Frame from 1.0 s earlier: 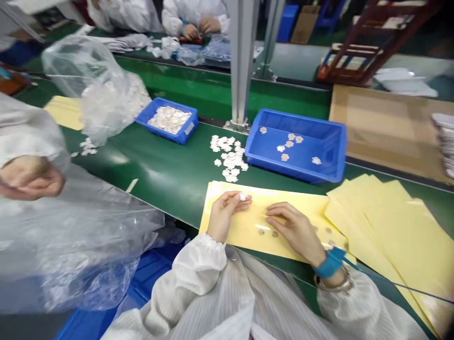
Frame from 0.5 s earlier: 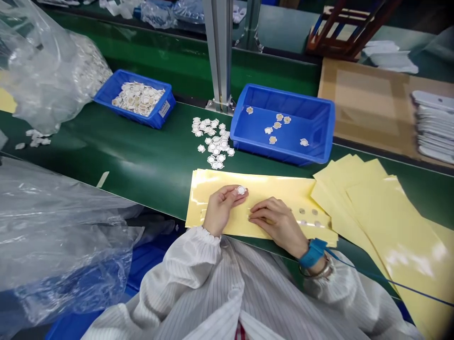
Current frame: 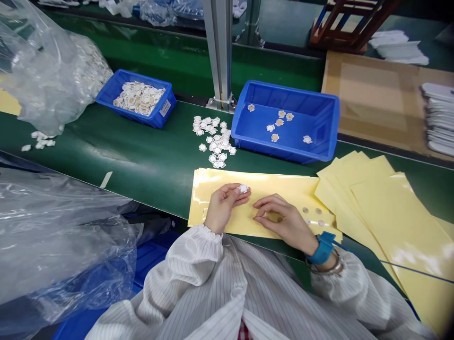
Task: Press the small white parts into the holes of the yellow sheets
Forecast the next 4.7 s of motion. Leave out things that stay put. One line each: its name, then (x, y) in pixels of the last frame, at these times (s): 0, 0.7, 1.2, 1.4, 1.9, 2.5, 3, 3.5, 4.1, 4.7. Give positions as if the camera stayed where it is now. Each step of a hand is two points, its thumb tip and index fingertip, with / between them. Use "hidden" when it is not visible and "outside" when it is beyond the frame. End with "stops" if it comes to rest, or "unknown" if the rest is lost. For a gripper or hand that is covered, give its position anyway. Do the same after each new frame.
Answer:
small white flower-shaped part: hidden hidden hidden hidden hidden (220, 162) (254, 192) (253, 192) (253, 192) hidden
left hand: (243, 188)/(244, 187) (246, 187)/(247, 188) (247, 188)/(246, 188) (250, 189)/(242, 193) (218, 157)/(214, 160) (223, 162)/(225, 170) (255, 190)/(257, 202) (254, 191)/(257, 203) (257, 191)/(257, 200) (224, 161)/(224, 164)
right hand: (257, 214)/(258, 216) (247, 187)/(248, 188) (245, 188)/(248, 189) (249, 187)/(255, 184) (268, 206)/(267, 202) (265, 205)/(265, 206) (264, 193)/(265, 195) (255, 191)/(258, 193) (255, 192)/(259, 187) (270, 214)/(265, 209)

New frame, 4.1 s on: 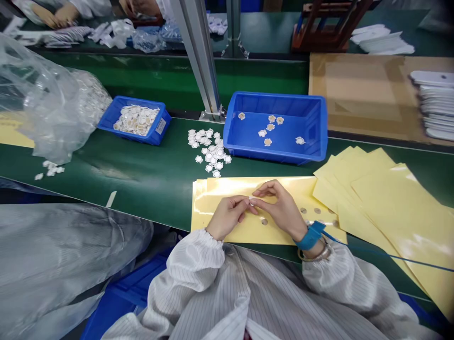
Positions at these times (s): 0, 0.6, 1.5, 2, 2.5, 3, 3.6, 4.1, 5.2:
stack of yellow sheets: (389, 215) (389, 215) (389, 215) (389, 215) (389, 215) (389, 215) (409, 244) (420, 260) (386, 254)
small white flower-shaped part: hidden (216, 174) (249, 196) (258, 202) (258, 202) (258, 201) hidden hidden hidden
left hand: (255, 199)/(257, 208) (220, 173)/(222, 174) (249, 197)/(255, 194) (262, 202)/(261, 198) (262, 201)/(261, 198) (262, 201)/(260, 199) (262, 199)/(262, 199) (259, 201)/(261, 201) (256, 200)/(258, 199)
right hand: (253, 200)/(257, 195) (270, 221)/(266, 216) (267, 220)/(266, 221) (267, 202)/(268, 203) (260, 201)/(262, 203) (258, 201)/(263, 201) unknown

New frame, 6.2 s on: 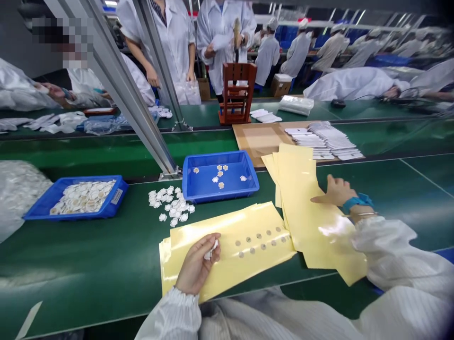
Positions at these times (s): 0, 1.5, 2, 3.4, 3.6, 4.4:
small white flower-shaped part: hidden (189, 225) (225, 238) hidden (218, 236) (218, 236)
left hand: (218, 241)/(220, 237) (189, 224)/(192, 234) (224, 235)/(230, 245) unknown
right hand: (310, 196)/(324, 177) (238, 242)/(243, 242) (226, 238)/(225, 218) (278, 152)/(294, 140) (277, 149)/(287, 139) (219, 231)/(223, 233)

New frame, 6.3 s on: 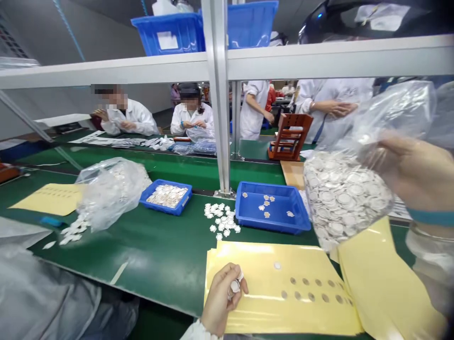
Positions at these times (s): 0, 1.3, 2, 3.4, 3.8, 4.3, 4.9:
clear bag of white parts: (349, 189) (188, 199) (190, 195) (175, 235) (181, 232) (181, 233) (178, 234)
left hand: (240, 264)/(237, 280) (253, 195)/(246, 208) (198, 196)/(172, 186) (198, 241)/(204, 229) (224, 238)/(223, 241) (226, 245)/(226, 240) (225, 232)/(225, 239)
right hand: (361, 133)/(349, 148) (249, 178)/(248, 170) (275, 239)/(271, 240) (230, 227)/(220, 214) (231, 224)/(231, 216) (229, 233)/(231, 243) (222, 228)/(227, 234)

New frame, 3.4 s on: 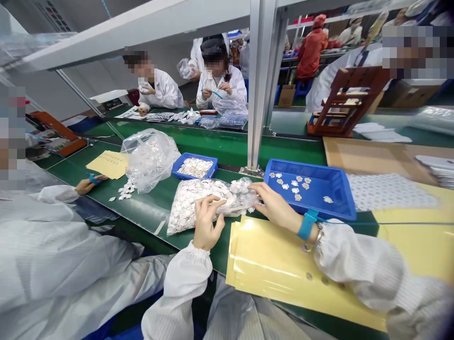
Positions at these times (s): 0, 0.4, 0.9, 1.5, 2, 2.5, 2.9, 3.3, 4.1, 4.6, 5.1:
left hand: (224, 211)/(229, 201) (248, 212)/(247, 214) (250, 218)/(250, 214) (250, 206)/(249, 213) (204, 178)/(202, 187) (240, 203)/(245, 209) (182, 205)/(173, 200) (177, 198)/(174, 194) (215, 204)/(215, 197) (245, 219)/(256, 211) (255, 216)/(256, 216)
right hand: (256, 202)/(246, 189) (257, 199)/(257, 192) (254, 208)/(255, 217) (248, 203)/(252, 208) (260, 204)/(265, 210) (229, 205)/(223, 204) (190, 211)/(185, 200) (218, 212)/(214, 204) (229, 214)/(224, 207) (267, 217)/(261, 209) (320, 255)/(315, 252)

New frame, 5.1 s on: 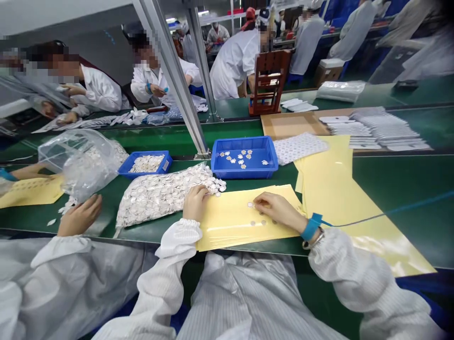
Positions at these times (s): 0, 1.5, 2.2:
left hand: (209, 194)/(211, 194) (245, 208)/(247, 208) (245, 208)/(247, 208)
right hand: (257, 205)/(255, 205) (261, 211)/(264, 211) (246, 208)/(247, 209)

